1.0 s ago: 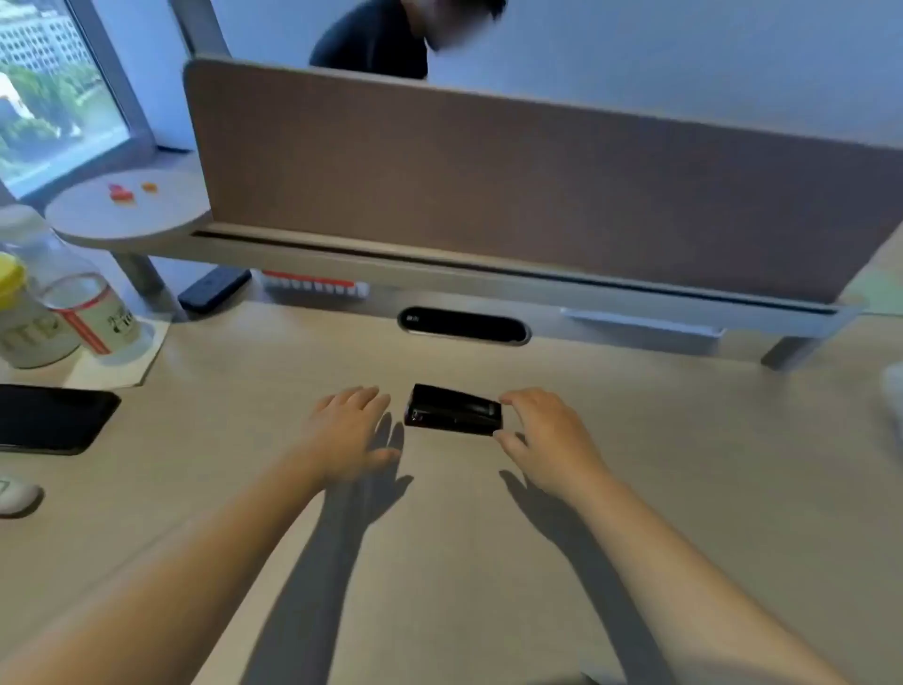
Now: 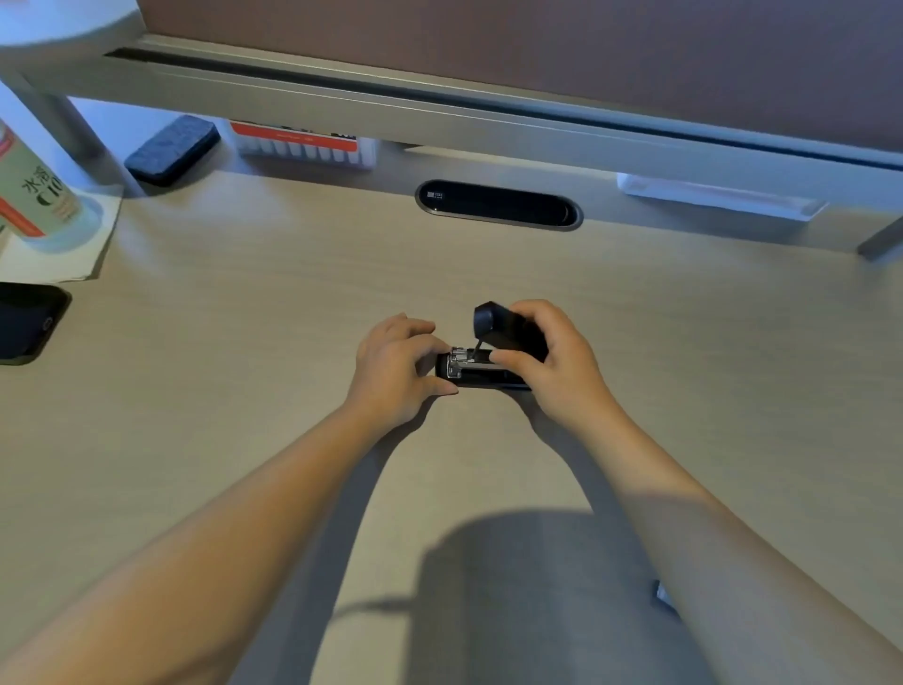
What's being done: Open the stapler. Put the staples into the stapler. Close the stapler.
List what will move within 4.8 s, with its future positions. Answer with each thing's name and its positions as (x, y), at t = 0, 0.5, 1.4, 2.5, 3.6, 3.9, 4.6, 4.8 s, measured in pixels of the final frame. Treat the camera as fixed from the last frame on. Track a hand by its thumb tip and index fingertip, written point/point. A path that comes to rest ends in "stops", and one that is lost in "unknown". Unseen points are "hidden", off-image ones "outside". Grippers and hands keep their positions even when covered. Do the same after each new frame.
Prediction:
black stapler: (488, 362) (539, 401) (554, 491) (523, 590) (507, 576) (493, 560) (506, 585) (495, 580)
silver strip of staples: (665, 596) (665, 596) (676, 597) (502, 631) (442, 652) stops
left hand: (453, 385)/(448, 347) (460, 420)/(444, 382) (478, 502)/(468, 462) (458, 592)/(454, 538) (445, 584)/(440, 529) (407, 566)/(404, 512) (427, 570)/(418, 512) (427, 570)/(422, 512)
right hand: (488, 349)/(496, 319) (646, 361)/(651, 346) (660, 595)/(674, 556) (508, 598)/(501, 561) (496, 615)/(493, 558) (541, 590)/(611, 521) (574, 561)/(607, 510) (516, 555)/(528, 489)

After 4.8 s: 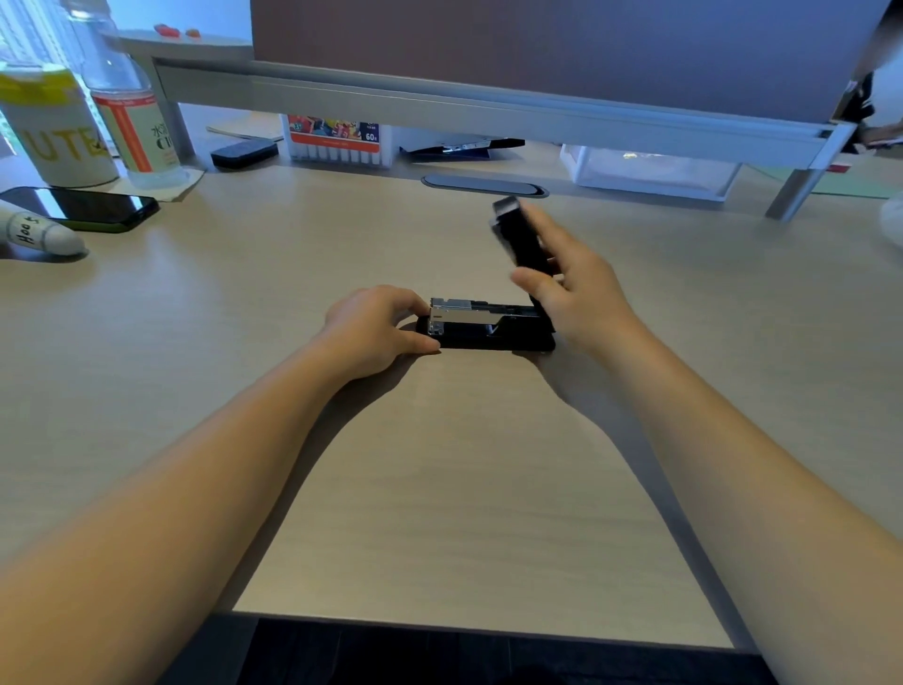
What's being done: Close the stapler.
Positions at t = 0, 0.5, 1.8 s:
black stapler: (497, 319) (483, 314) (489, 290)
left hand: (439, 336)/(433, 307) (451, 330)/(440, 310) (444, 304)/(433, 285)
right hand: (510, 265)/(512, 190) (483, 316)/(494, 260) (521, 308)/(532, 280)

